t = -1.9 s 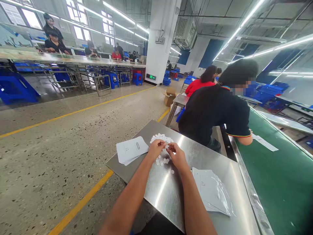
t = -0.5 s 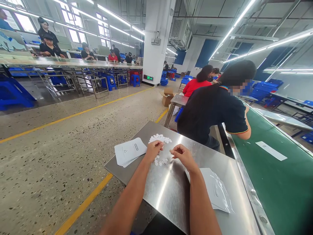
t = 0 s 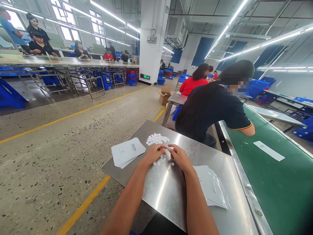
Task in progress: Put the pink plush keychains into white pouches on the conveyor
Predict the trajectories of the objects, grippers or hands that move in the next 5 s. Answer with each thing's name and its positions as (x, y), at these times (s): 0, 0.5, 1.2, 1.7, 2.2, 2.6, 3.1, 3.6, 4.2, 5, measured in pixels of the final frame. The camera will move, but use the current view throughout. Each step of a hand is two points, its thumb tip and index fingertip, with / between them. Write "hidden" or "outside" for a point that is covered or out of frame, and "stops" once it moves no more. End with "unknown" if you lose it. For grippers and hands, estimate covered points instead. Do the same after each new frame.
left hand: (165, 150)/(167, 149) (158, 142)/(160, 141) (160, 141)/(161, 142) (165, 142)/(165, 146) (170, 148)/(168, 151) (170, 151)/(168, 151) (168, 146)/(166, 149) (165, 143)/(165, 147) (169, 148)/(168, 151) (167, 150)/(170, 149)
right hand: (170, 149)/(167, 148) (165, 140)/(167, 141) (162, 144)/(162, 145) (173, 143)/(170, 148) (171, 147)/(168, 148) (174, 145)/(173, 148) (173, 150)/(169, 154) (174, 150)/(173, 157) (177, 149)/(177, 158) (171, 154)/(172, 157)

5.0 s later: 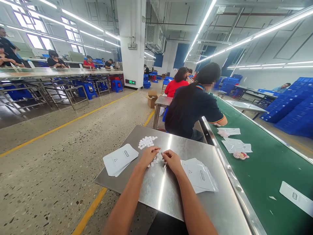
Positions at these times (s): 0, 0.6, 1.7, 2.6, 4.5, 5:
white pouch: (298, 198) (298, 198) (298, 198) hidden outside hidden
white pouch: (238, 147) (238, 147) (238, 147) (238, 147) outside outside
left hand: (159, 151)/(161, 149) (156, 145)/(160, 143) (160, 140)/(160, 135) outside outside outside
right hand: (162, 154)/(163, 156) (166, 154)/(165, 155) (181, 165)/(180, 159) outside (298, 220)/(300, 215) outside

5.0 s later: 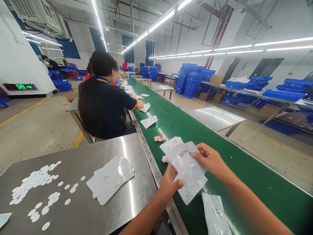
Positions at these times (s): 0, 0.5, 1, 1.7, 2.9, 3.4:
white pouch: (188, 171) (157, 181) (170, 191) (201, 193) (228, 232) (228, 232)
white pouch: hidden hidden (109, 181) (110, 178) (153, 231) (156, 201)
pink plush keychain: (165, 159) (170, 169) (174, 180) hidden hidden hidden
pink plush keychain: (159, 138) (159, 138) (159, 138) (159, 138) (159, 138) (175, 181)
left hand: (184, 183)/(178, 161) (161, 178)/(163, 177) (176, 200)/(175, 192) (125, 166)/(122, 157) (162, 223)/(167, 217) (161, 200)/(163, 202)
right hand: (191, 154)/(193, 154) (171, 159)/(173, 165) (181, 178)/(180, 168) (202, 177)/(204, 175) (166, 202)/(168, 205) (182, 175)/(183, 176)

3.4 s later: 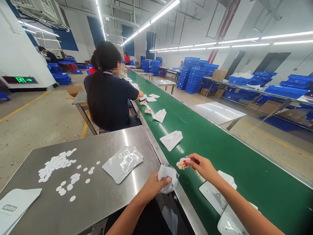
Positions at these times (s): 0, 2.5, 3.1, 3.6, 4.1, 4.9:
white pouch: (168, 178) (232, 194) (232, 194) hidden hidden hidden
white pouch: (123, 163) (147, 180) (142, 157) (149, 161) (160, 174) (234, 187)
white pouch: hidden (157, 106) (157, 106) (157, 106) (157, 106) (155, 112)
pink plush keychain: (148, 112) (148, 112) (157, 128) (154, 149) hidden hidden
left hand: (171, 179)/(172, 182) (144, 178)/(142, 172) (147, 161)/(149, 162) (157, 169)/(157, 163) (170, 173)/(170, 165) unknown
right hand: (188, 160)/(188, 162) (152, 175)/(154, 174) (159, 125)/(160, 128) (157, 150)/(156, 149) (160, 162)/(161, 167) (162, 114)/(162, 116)

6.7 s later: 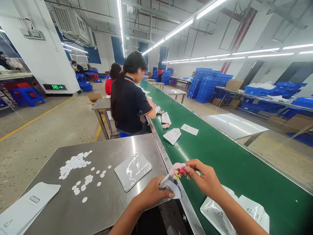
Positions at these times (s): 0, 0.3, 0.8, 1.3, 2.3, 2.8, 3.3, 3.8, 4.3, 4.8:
white pouch: hidden (173, 188) (187, 185) (211, 167) (230, 186) (230, 186) (230, 186) (230, 186) (230, 186) hidden
white pouch: (190, 130) (190, 130) (190, 130) (190, 130) (205, 144) (206, 138) (173, 182) (170, 190) (173, 187) (196, 179)
pink plush keychain: (166, 126) (166, 126) (166, 126) (166, 126) (166, 126) (166, 126) (166, 126) (189, 162) (175, 170) hidden
right hand: (187, 169)/(186, 172) (188, 173)/(188, 176) (183, 198)/(184, 197) (206, 158)/(209, 158) (201, 143)/(205, 142) (202, 140)/(200, 145) (179, 169)/(178, 160) (186, 152)/(192, 156) (182, 171)/(184, 175) (198, 170)/(202, 171)

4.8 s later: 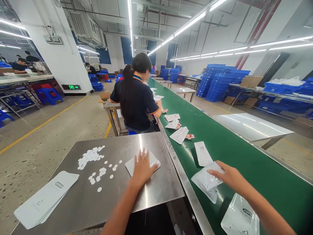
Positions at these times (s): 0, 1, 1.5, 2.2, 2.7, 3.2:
white pouch: (208, 180) (240, 201) stops
white pouch: (143, 164) (175, 180) (181, 177) (187, 200) (189, 218) (193, 216)
pink plush keychain: (190, 136) (190, 136) (196, 157) (200, 186) (200, 202) (206, 208)
left hand: (160, 168)/(153, 156) (175, 173)/(179, 175) (185, 183)/(182, 180) (194, 215)/(192, 202) (194, 230)/(197, 212) (200, 223)/(206, 210)
right hand: (209, 171)/(212, 172) (198, 142)/(200, 148) (202, 149)/(202, 154) (203, 178)/(204, 182) (199, 193)/(198, 200) (207, 195)/(205, 203)

